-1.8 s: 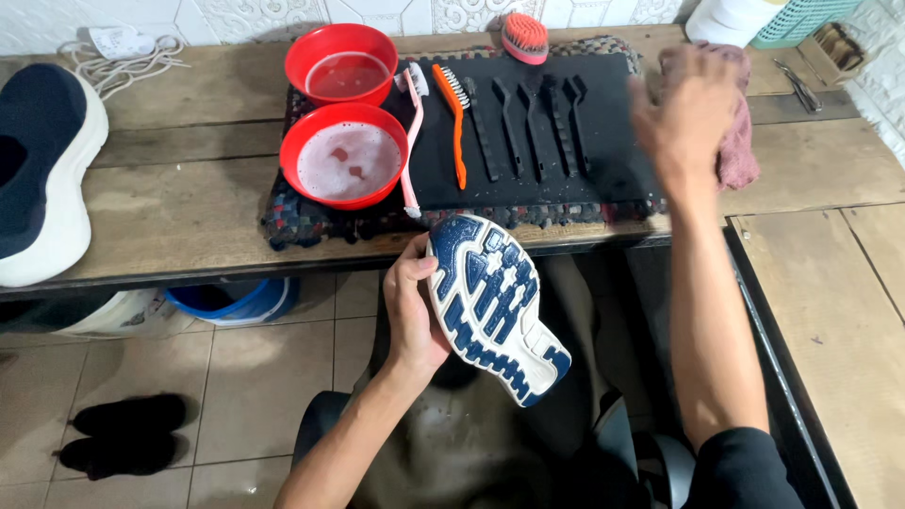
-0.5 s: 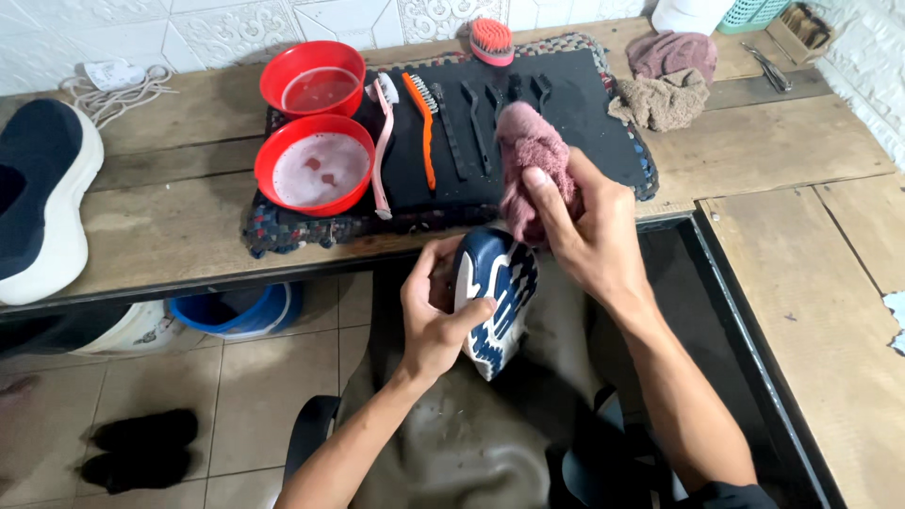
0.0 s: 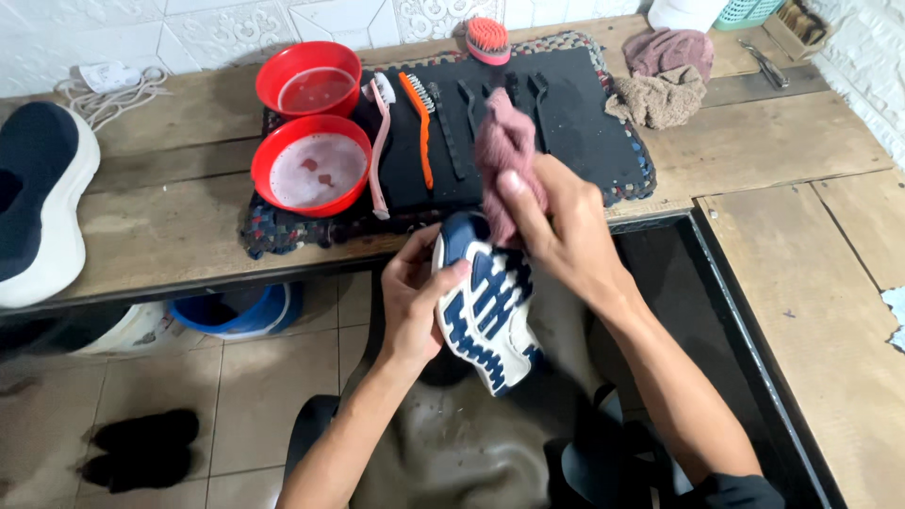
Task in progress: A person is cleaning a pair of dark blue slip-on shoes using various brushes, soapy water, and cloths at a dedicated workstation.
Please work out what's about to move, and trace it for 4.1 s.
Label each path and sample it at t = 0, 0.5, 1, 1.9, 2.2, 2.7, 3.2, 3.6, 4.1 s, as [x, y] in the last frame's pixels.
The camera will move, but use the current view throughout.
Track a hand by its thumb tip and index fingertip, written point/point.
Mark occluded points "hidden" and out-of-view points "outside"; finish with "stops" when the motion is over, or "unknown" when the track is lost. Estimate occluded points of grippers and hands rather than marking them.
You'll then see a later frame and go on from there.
dark blue slip-on shoe with white sole: [484, 304] [455, 277] [469, 276] [481, 261] [460, 217] [467, 225] [499, 206] [476, 222] [471, 218]
pink cleaning cloth: [506, 163] [559, 263] [532, 271] [471, 190] [493, 327] [500, 313] [519, 365] [576, 264] [533, 291]
left hand: [471, 266]/[460, 232] [388, 219]/[393, 200] [458, 243]/[458, 203] [435, 155]/[462, 157] [434, 148]/[450, 154] [441, 146]/[453, 143] [487, 116]/[474, 113] [458, 174]/[473, 159] [442, 176]/[457, 163]
right hand: [504, 182]/[508, 193] [594, 250]/[570, 284] [516, 261]/[519, 288] [467, 236]/[440, 211] [494, 364]/[489, 368] [525, 343]/[504, 335] [517, 305]/[517, 275] [595, 242]/[577, 254] [540, 228]/[543, 275]

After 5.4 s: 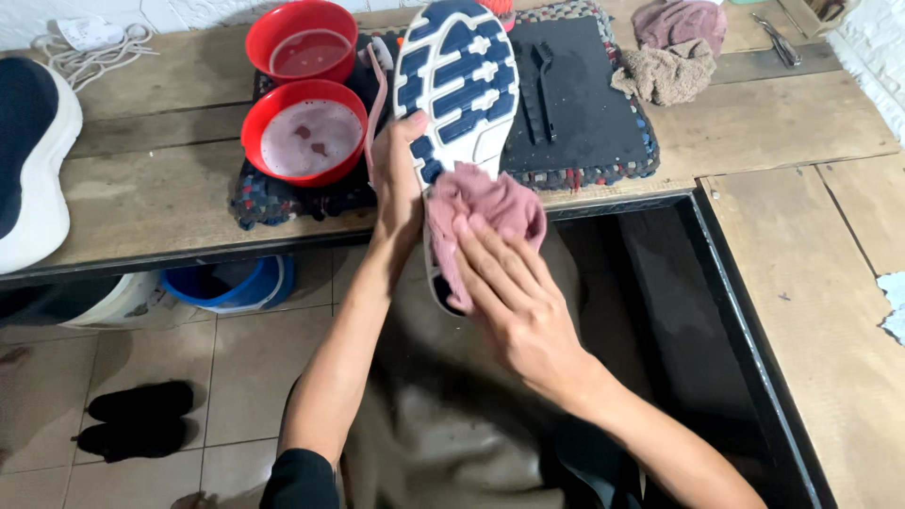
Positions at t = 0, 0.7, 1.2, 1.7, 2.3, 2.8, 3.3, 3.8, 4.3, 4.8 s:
dark blue slip-on shoe with white sole: [455, 148] [443, 170] [443, 173] [458, 179] [459, 182] [453, 167] [428, 161] [408, 147] [484, 171] [454, 208]
pink cleaning cloth: [485, 219] [539, 269] [542, 314] [515, 261] [515, 221] [491, 215] [471, 257] [544, 249] [581, 298] [614, 253]
left hand: [407, 129]/[417, 119] [417, 124]/[426, 97] [422, 123]/[426, 94] [425, 135]/[442, 114] [428, 135]/[444, 116] [428, 139]/[436, 118] [391, 144]/[404, 123] [356, 124]/[368, 109] [415, 157]/[428, 128] [402, 179]/[441, 155]
right hand: [451, 293]/[450, 253] [528, 205]/[532, 289] [527, 263]/[546, 302] [512, 231]/[499, 203] [519, 226]/[506, 215] [466, 270]/[440, 253] [518, 324]/[446, 277] [525, 286]/[559, 238] [530, 309]/[576, 269] [614, 206]/[586, 218]

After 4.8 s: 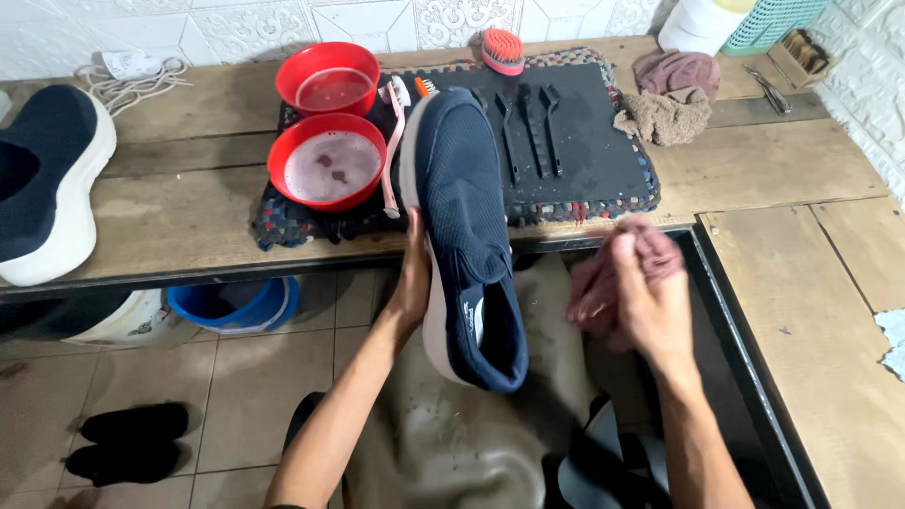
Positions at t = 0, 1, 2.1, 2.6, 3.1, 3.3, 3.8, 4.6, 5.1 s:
dark blue slip-on shoe with white sole: [467, 233] [474, 243] [482, 221] [495, 239] [500, 260] [487, 255] [481, 262] [488, 265] [475, 263]
pink cleaning cloth: [619, 280] [685, 145] stops
small black cleaning brush: [553, 130] [553, 130] [553, 130] [553, 130] [553, 130] [553, 130] [553, 130] [535, 97] [501, 103]
left hand: [420, 205]/[455, 184] [419, 213]/[456, 199] [484, 298]/[504, 283] [449, 291]/[453, 263] [457, 291]/[484, 249] [439, 282]/[470, 240] [421, 285]/[471, 248] [424, 275]/[477, 248] [417, 273]/[473, 247]
right hand: [620, 236]/[593, 247] [476, 302]/[516, 241] [535, 246]/[527, 240] [520, 319]/[532, 285] [579, 226]/[548, 206] [555, 210]/[523, 195] [552, 126]/[562, 120] [543, 116]/[562, 96] [471, 61]/[448, 41]

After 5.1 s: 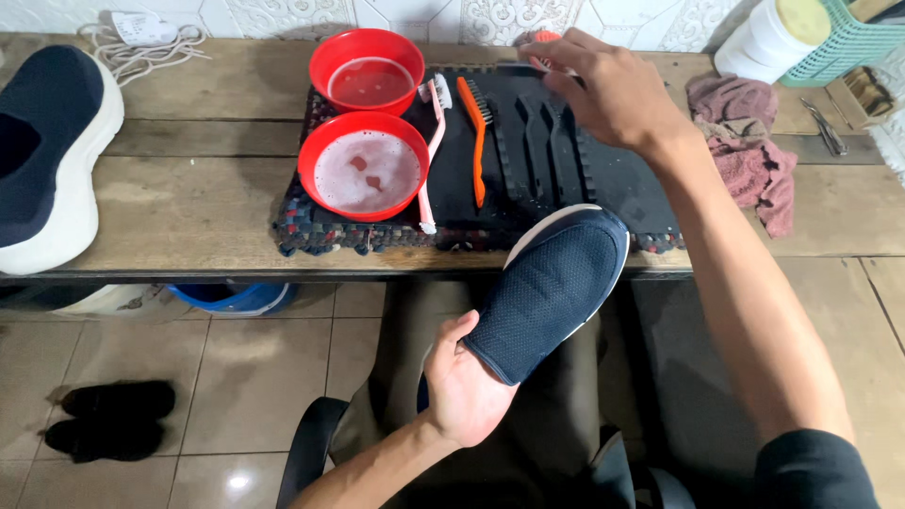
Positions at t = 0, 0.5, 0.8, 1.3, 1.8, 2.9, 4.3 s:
dark blue slip-on shoe with white sole: [534, 304] [508, 291] [503, 278] [525, 296] [516, 278] [519, 321] [495, 324]
small black cleaning brush: [607, 142] [583, 185] [536, 267] [615, 361] [721, 316] hidden [726, 330]
left hand: [472, 310]/[530, 282] [443, 300]/[501, 276] [410, 296]/[492, 263] [411, 306]/[512, 271] [387, 290]/[499, 252] [543, 478]/[550, 325] [495, 447]/[472, 325]
right hand: [546, 74]/[522, 48] [431, 121]/[414, 106] [583, 223]/[583, 232] [590, 329]/[605, 329] [644, 253]/[659, 252] [559, 360]/[553, 341] [625, 291]/[634, 285]

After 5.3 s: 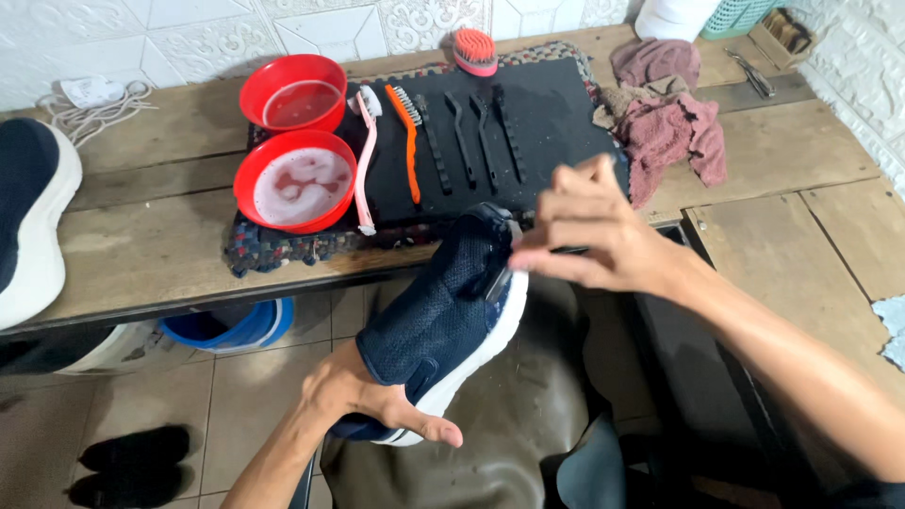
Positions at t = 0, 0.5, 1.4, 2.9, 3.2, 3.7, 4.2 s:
dark blue slip-on shoe with white sole: [438, 322] [431, 311] [451, 318] [390, 326] [372, 315] [386, 306] [371, 311]
small black cleaning brush: [506, 276] [492, 313] [512, 187] [284, 168] [405, 132] [514, 226] [497, 223]
left hand: [447, 440]/[419, 319] [440, 429]/[419, 300] [489, 418]/[463, 305] [453, 415]/[430, 321] [445, 397]/[409, 318] [492, 381]/[457, 311] [477, 381]/[425, 293]
right hand: [518, 277]/[522, 257] [504, 315]/[532, 298] [480, 208]/[521, 230] [331, 166]/[293, 152] [438, 124]/[414, 110] [518, 227]/[529, 235] [505, 222]/[512, 227]

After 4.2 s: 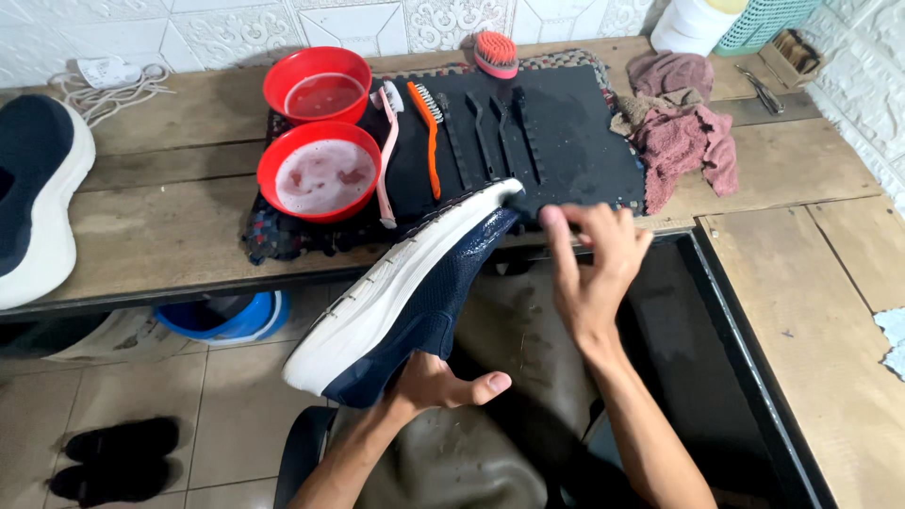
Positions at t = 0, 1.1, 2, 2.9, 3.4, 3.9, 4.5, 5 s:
dark blue slip-on shoe with white sole: [403, 297] [410, 294] [409, 290] [404, 291] [419, 320] [423, 327] [449, 297] [460, 283]
pink cleaning cloth: [686, 151] [686, 151] [686, 151] [689, 149] [507, 239] [521, 240] [519, 248] [553, 227]
small black cleaning brush: [537, 215] [537, 210] [542, 200] [575, 135] stops
left hand: [505, 371]/[457, 281] [501, 374]/[457, 299] [441, 375]/[439, 288] [481, 377]/[444, 295] [510, 419]/[474, 294] [484, 433]/[470, 309] [307, 339]/[431, 271] [336, 327]/[453, 270]
right hand: [543, 214]/[549, 219] [550, 206]/[552, 224] [560, 197]/[556, 223] [726, 129]/[724, 135] [516, 248]/[548, 180] [495, 269]/[496, 195] [533, 272]/[539, 232] [509, 312]/[500, 265]

